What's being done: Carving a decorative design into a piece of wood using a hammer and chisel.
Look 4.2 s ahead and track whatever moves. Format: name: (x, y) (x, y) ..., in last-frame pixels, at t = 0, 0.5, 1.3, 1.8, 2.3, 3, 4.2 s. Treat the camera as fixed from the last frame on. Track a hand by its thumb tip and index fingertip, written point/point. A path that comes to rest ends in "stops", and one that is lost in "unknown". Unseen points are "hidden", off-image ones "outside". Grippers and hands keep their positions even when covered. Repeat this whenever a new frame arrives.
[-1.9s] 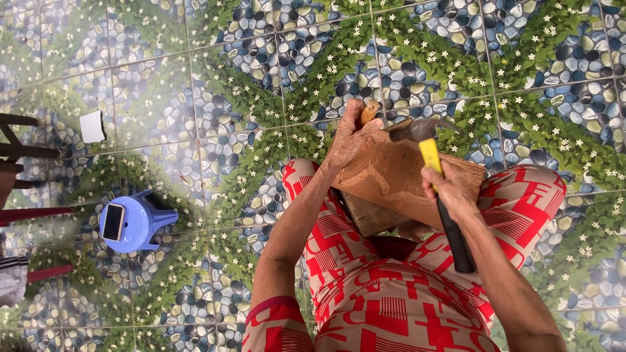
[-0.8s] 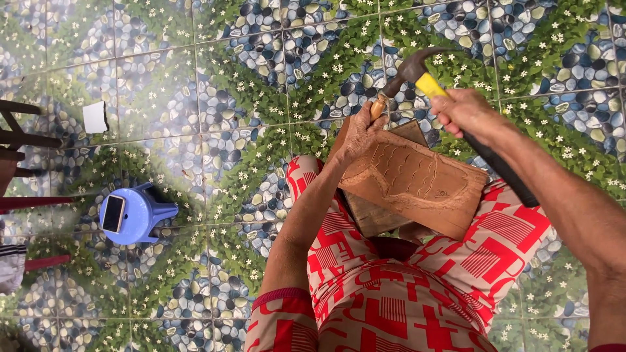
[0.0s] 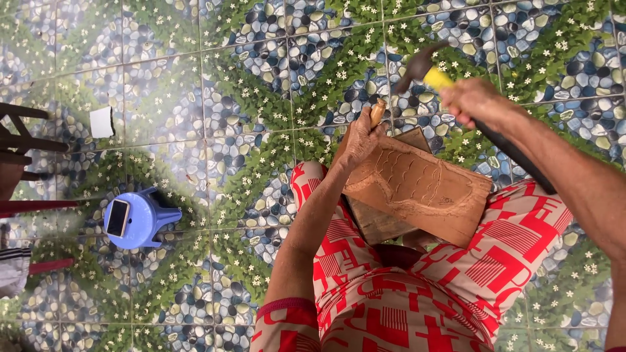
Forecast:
claw hammer with yellow and black handle: (460, 102) (459, 85) (458, 92) (452, 106) (455, 95) (456, 98) (449, 102)
right hand: (445, 94)/(448, 105) (446, 70)/(446, 87) (442, 79)/(445, 93) (435, 95)/(437, 110) (441, 80)/(443, 98) (442, 79)/(443, 98) (429, 93)/(433, 108)

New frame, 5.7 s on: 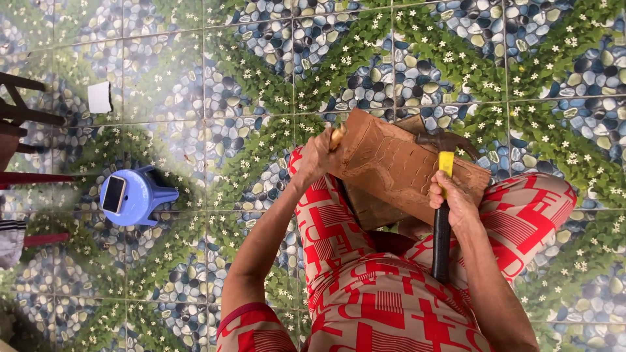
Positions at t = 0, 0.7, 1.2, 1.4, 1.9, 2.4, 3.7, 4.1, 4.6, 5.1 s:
claw hammer with yellow and black handle: (444, 191) (443, 191) (443, 192) (443, 191) (442, 192) (442, 191) (422, 184) (422, 185) (468, 211) (483, 230)
chisel with wooden handle: (319, 150) (311, 152) (324, 126) (343, 122) (346, 137) (349, 143) (351, 156) (353, 157) (375, 162) (384, 165)
left hand: (341, 147)/(336, 140) (336, 148)/(324, 141) (347, 117)/(338, 113) (368, 115)/(361, 117) (374, 126)/(362, 135) (376, 138)/(363, 145) (377, 152)/(374, 152) (379, 151)/(376, 154) (400, 163)/(394, 163) (404, 163)/(396, 166)
right hand: (437, 171)/(433, 179) (435, 172)/(432, 180) (436, 172)/(432, 180) (436, 172)/(431, 180) (435, 172)/(432, 179) (435, 172)/(432, 179) (410, 190)/(421, 194) (413, 190)/(417, 186) (455, 214)/(456, 217) (469, 229)/(466, 238)

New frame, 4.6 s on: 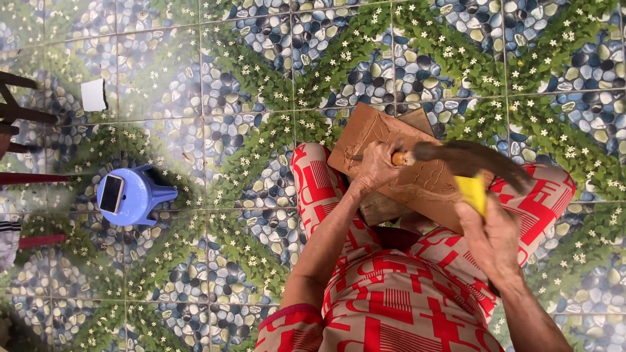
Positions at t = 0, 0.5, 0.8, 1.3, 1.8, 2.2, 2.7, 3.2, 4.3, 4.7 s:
claw hammer with yellow and black handle: (476, 202) (491, 221) (491, 217) (471, 209) (484, 205) (481, 200) (502, 200) (516, 195) (510, 187) (527, 187)
left hand: (404, 158)/(399, 158) (409, 157)/(400, 161) (416, 158)/(405, 155) (414, 159)/(409, 153) (413, 154)/(410, 147) (410, 156)/(410, 147) (414, 151)/(410, 145) (416, 152)/(408, 141) (417, 148)/(409, 138) (415, 150)/(409, 144)
right hand: (463, 206)/(465, 209) (477, 220)/(475, 230) (480, 218)/(477, 228) (464, 204)/(460, 216) (481, 198)/(473, 211) (479, 190)/(471, 202) (504, 186)/(491, 195) (513, 183)/(507, 188) (498, 176)/(497, 181) (522, 176)/(519, 185)

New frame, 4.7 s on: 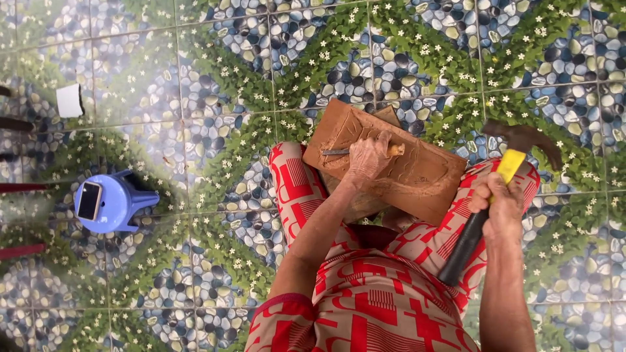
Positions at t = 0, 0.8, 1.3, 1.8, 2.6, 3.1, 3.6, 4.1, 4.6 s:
claw hammer with yellow and black handle: (497, 184) (454, 201) (459, 198) (452, 202) (526, 184) (500, 190) (452, 201) (466, 186) (449, 196)
chisel with wooden handle: (364, 152) (365, 152) (364, 153) (365, 153) (365, 152) (363, 151) (363, 148) (342, 142) (326, 128)
left hand: (390, 148)/(385, 143) (397, 149)/(384, 137) (400, 151)/(384, 138) (391, 153)/(387, 141) (398, 152)/(385, 136) (392, 150)/(384, 133) (394, 145)/(379, 133) (376, 131)/(358, 132) (354, 118)/(344, 112)
right hand: (492, 173)/(489, 182) (446, 191)/(441, 194) (449, 190)/(446, 193) (442, 192)/(444, 197) (533, 173)/(516, 181) (500, 175)/(484, 181) (443, 190)/(440, 194) (459, 175)/(454, 180) (440, 184)/(438, 190)

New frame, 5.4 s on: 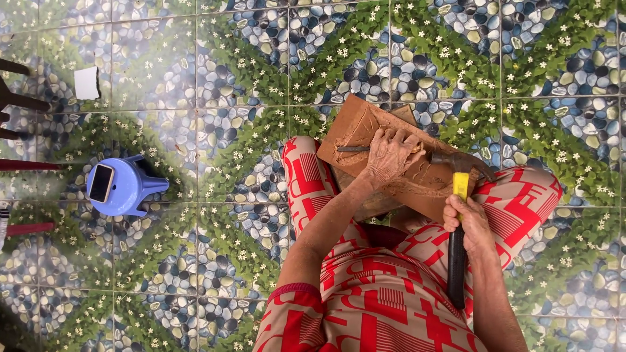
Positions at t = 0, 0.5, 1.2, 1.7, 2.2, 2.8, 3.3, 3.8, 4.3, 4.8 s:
claw hammer with yellow and black handle: (459, 208) (467, 208) (487, 197) (483, 197) (481, 205) (456, 208) stops
chisel with wooden handle: (379, 150) (379, 150) (377, 151) (378, 149) (378, 149) (339, 128) (331, 111) (305, 147) (306, 148) (307, 143)
left hand: (423, 151)/(411, 143) (414, 155)/(409, 143) (410, 151)/(405, 142) (413, 151)/(406, 140) (414, 152)/(407, 139) (363, 112)/(352, 120) (361, 99)/(350, 100) (341, 151)/(328, 130) (335, 141)/(330, 127) (343, 147)/(328, 124)
right hand: (451, 195)/(448, 201) (458, 196)/(456, 201) (483, 186)/(485, 190) (477, 186)/(474, 191) (471, 194)/(472, 200) (447, 195)/(444, 201) stops

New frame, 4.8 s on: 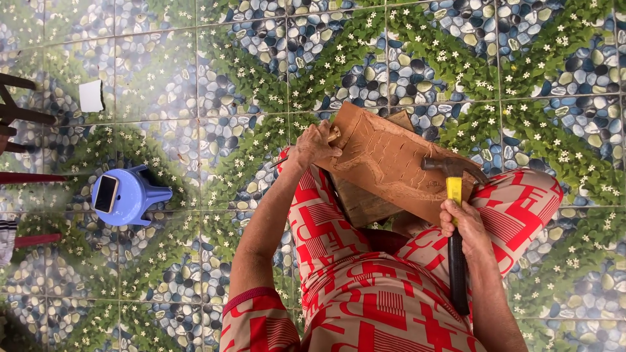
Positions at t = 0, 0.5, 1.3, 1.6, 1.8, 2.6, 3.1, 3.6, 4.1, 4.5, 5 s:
claw hammer with yellow and black handle: (455, 212) (455, 211) (481, 172) (505, 108) (473, 98) (479, 99) (488, 75) (487, 74) (500, 61) (506, 62) (493, 73)
chisel with wooden handle: (307, 150) (354, 96) (366, 105) (367, 108) (370, 108) (377, 111) stops
left hand: (342, 153)/(328, 131) (383, 85)/(375, 83) (386, 96)/(374, 101) (372, 92)/(367, 104) (381, 110)/(373, 103) (385, 113)/(380, 105) (384, 110)/(379, 104) (387, 113)/(382, 103) stops
right hand: (446, 200)/(443, 206) (447, 200)/(443, 205) (472, 163)/(469, 166) (492, 93)/(490, 101) (455, 90)/(455, 89) (461, 90)/(462, 92) (471, 63)/(468, 64) (472, 63)/(471, 63) (485, 47)/(482, 48) (483, 49)/(484, 48) (473, 58)/(470, 60)

